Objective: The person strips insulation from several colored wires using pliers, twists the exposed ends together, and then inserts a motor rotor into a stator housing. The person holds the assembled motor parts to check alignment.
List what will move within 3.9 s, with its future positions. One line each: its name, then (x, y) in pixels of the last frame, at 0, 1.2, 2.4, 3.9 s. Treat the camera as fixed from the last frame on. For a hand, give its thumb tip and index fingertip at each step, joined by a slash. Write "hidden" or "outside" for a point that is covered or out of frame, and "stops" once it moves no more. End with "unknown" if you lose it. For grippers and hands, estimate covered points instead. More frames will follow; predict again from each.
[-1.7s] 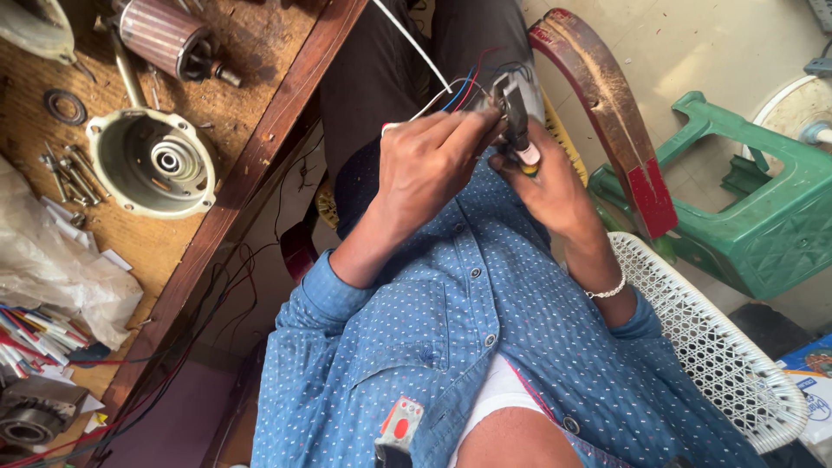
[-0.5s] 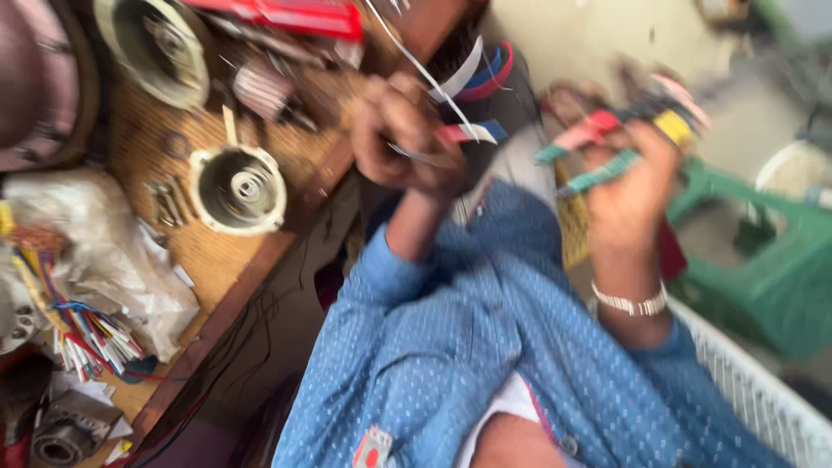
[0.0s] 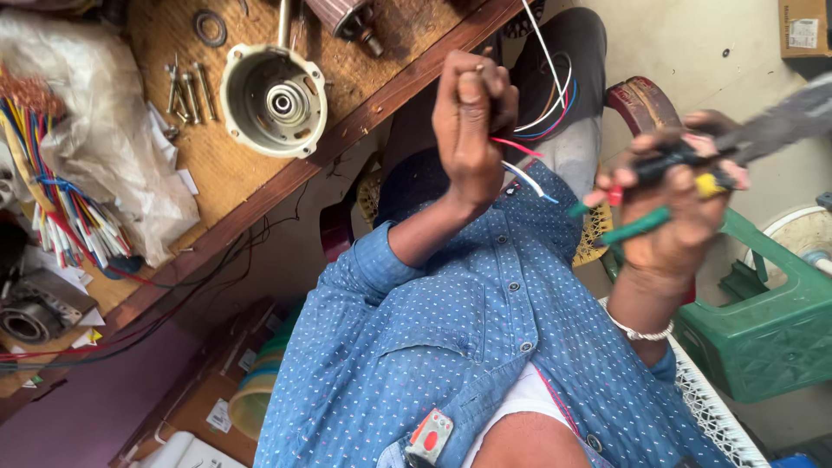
green-handled pliers: (702, 162) (646, 143) (583, 171) (536, 139)
bundle of colored wires: (514, 137) (544, 143) (554, 149) (513, 131)
left hand: (468, 78)/(490, 91) (532, 146)/(530, 137) (582, 150)/(583, 129) (530, 130)/(501, 146)
right hand: (674, 173)/(692, 128) (572, 147)/(606, 126) (552, 195)/(565, 149) (493, 180)/(540, 117)

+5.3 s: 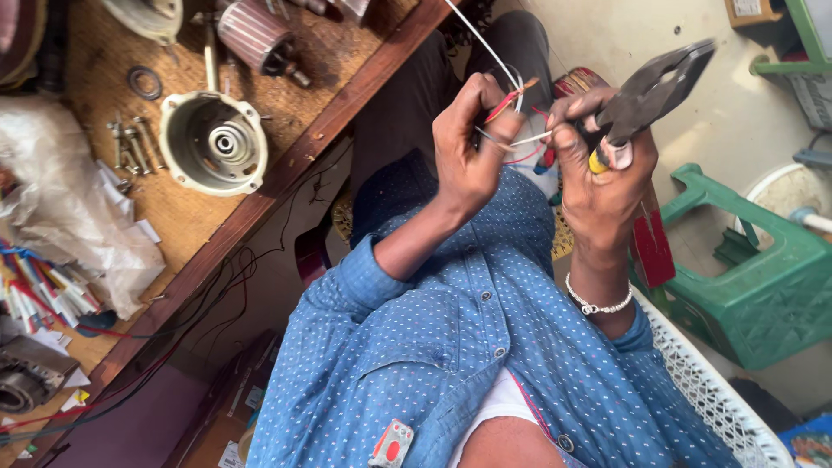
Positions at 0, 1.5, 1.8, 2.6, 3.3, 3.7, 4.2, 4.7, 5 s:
green-handled pliers: (616, 127) (571, 151) (551, 171) (621, 151) (595, 149) (704, 136) (633, 149) (581, 158) (577, 152)
bundle of colored wires: (510, 124) (537, 135) (522, 149) (584, 121) (569, 90) (512, 48) (557, 103) (543, 127) (547, 125)
left hand: (512, 109)/(500, 120) (562, 136)/(555, 118) (557, 167)/(523, 155) (631, 116)/(578, 140) (601, 91)/(556, 118) (517, 17)/(499, 30) (579, 92)/(591, 84) (552, 125)/(575, 102) (548, 131)/(574, 107)
right hand: (554, 121)/(575, 115) (542, 177)/(554, 139) (522, 192)/(528, 159) (549, 168)/(619, 103) (540, 199)/(585, 123) (645, 160)/(717, 81) (595, 201)/(605, 121) (563, 209)/(556, 137) (558, 194)/(546, 146)

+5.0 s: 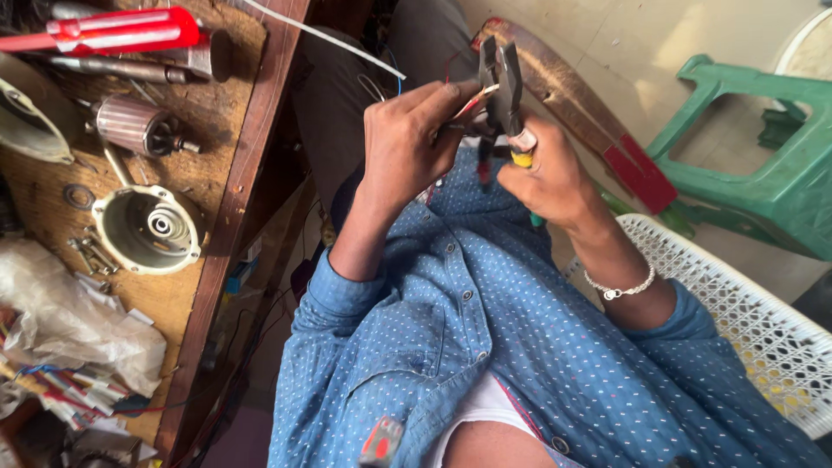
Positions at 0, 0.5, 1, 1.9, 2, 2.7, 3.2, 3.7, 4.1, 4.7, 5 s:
green-handled pliers: (510, 126) (502, 123) (498, 138) (630, 109) (615, 107) (432, 145) (492, 120) (444, 118) (461, 107) (428, 162) (434, 138)
bundle of colored wires: (462, 114) (459, 115) (453, 123) (331, 89) (343, 95) (365, 158) (356, 164) (381, 168) (376, 169) (342, 184) (358, 179)
left hand: (467, 119)/(477, 90) (461, 121)/(469, 91) (474, 123)/(453, 126) (306, 67)/(299, 56) (288, 58)/(295, 49) (306, 125)/(339, 143) (251, 171)/(303, 171) (388, 212)/(348, 178) (381, 158)/(371, 148) (340, 150)/(334, 116) (372, 156)/(357, 134)
right hand: (507, 170)/(480, 131) (502, 168)/(473, 125) (493, 187)/(473, 147) (591, 122)/(613, 65) (585, 136)/(611, 60) (381, 152)/(399, 135) (450, 119)/(471, 107) (414, 144)/(424, 124) (438, 128)/(442, 76) (428, 206)/(411, 165) (436, 189)/(417, 135)

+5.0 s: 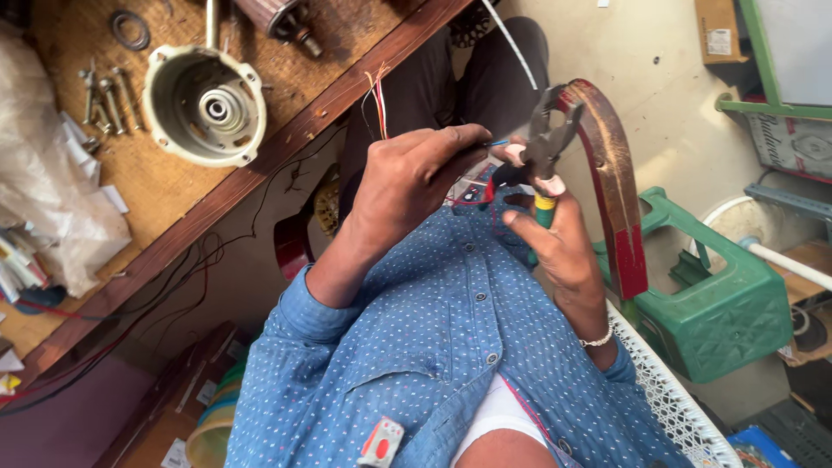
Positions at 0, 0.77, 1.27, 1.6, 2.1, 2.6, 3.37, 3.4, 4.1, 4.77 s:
green-handled pliers: (537, 169) (512, 174) (530, 200) (633, 190) (715, 120) outside stops
bundle of colored wires: (458, 175) (464, 170) (527, 141) (575, 91) (442, 111) (404, 144) (415, 134) (414, 139) (416, 160) (456, 154)
left hand: (483, 159)/(484, 131) (494, 153)/(488, 134) (525, 192)/(486, 195) (598, 133)/(582, 138) (330, 72)/(372, 88) (292, 80)/(322, 93) (420, 166)/(428, 121) (414, 161)/(421, 124) (376, 138)/(381, 93) (363, 133)/(382, 85)
right hand: (507, 216)/(513, 156) (493, 206)/(502, 171) (501, 224)/(517, 175) (532, 216)/(612, 157) (645, 148)/(692, 71) outside (434, 175)/(424, 169) (432, 177)/(422, 168) (438, 189)/(420, 178) (500, 162)/(473, 188)

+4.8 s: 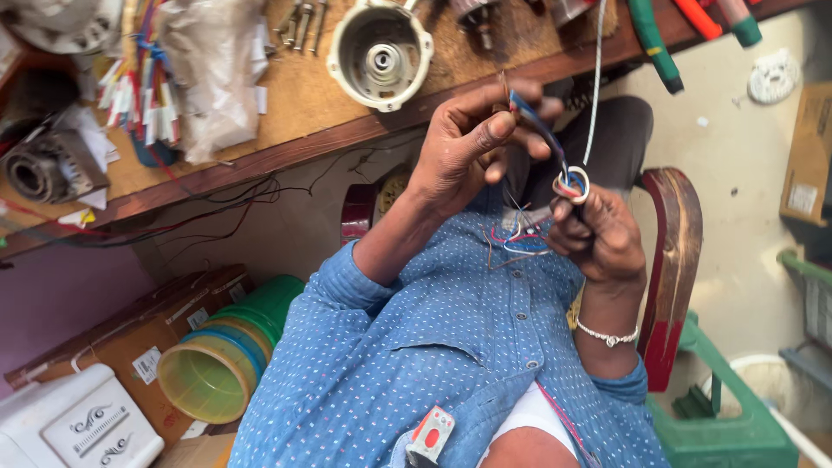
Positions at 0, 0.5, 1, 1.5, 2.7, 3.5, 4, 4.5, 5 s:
bundle of colored wires: (564, 175) (550, 168) (584, 162) (566, 155) (547, 166) (547, 189) (551, 172) (540, 175) (544, 161)
left hand: (503, 122)/(529, 91) (553, 152)/(566, 148) (578, 184)/(580, 169) (560, 155)/(564, 147) (534, 149)/(540, 150) (544, 166)/(550, 165) (543, 154)/(557, 150) (538, 155)/(552, 162) (541, 145)/(547, 140)
right hand: (594, 200)/(557, 215) (595, 186)/(563, 169) (601, 162)/(595, 152) (573, 164)/(576, 156) (564, 169)/(568, 168) (558, 191)/(566, 184) (554, 187)/(562, 176) (544, 182)/(550, 178) (552, 165)/(553, 161)

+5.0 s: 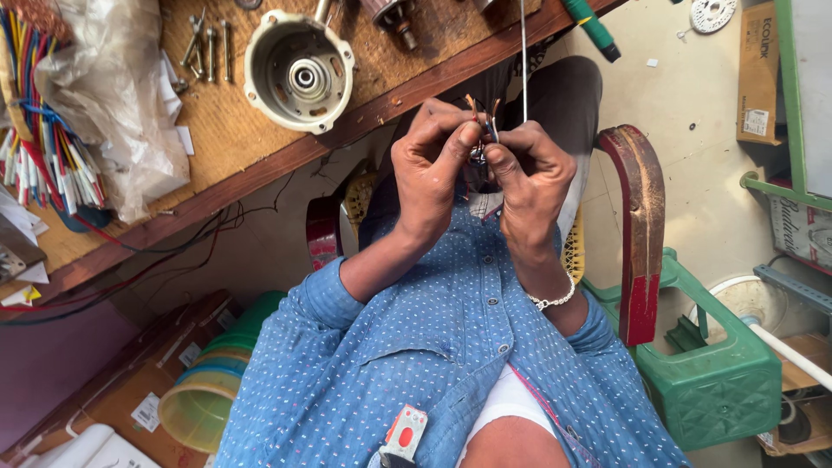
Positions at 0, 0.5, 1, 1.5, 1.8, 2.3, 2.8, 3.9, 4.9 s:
bundle of colored wires: (482, 146) (481, 161) (488, 148) (488, 147) (477, 149) (475, 152) (476, 156) (507, 162) (501, 182)
left hand: (475, 130)/(482, 123) (481, 141)/(488, 134) (483, 146)/(484, 137) (481, 144)/(480, 139) (473, 144)/(473, 141) (470, 146)/(472, 145) (470, 155)/(471, 156) (501, 166)/(498, 173) (496, 186)/(500, 176)
right hand: (490, 149)/(493, 143) (483, 155)/(488, 156) (501, 152)/(489, 153) (492, 155)/(490, 153) (474, 160)/(481, 158) (467, 161)/(480, 159) (465, 166)/(478, 164) (517, 148)/(514, 153) (509, 177)/(512, 176)

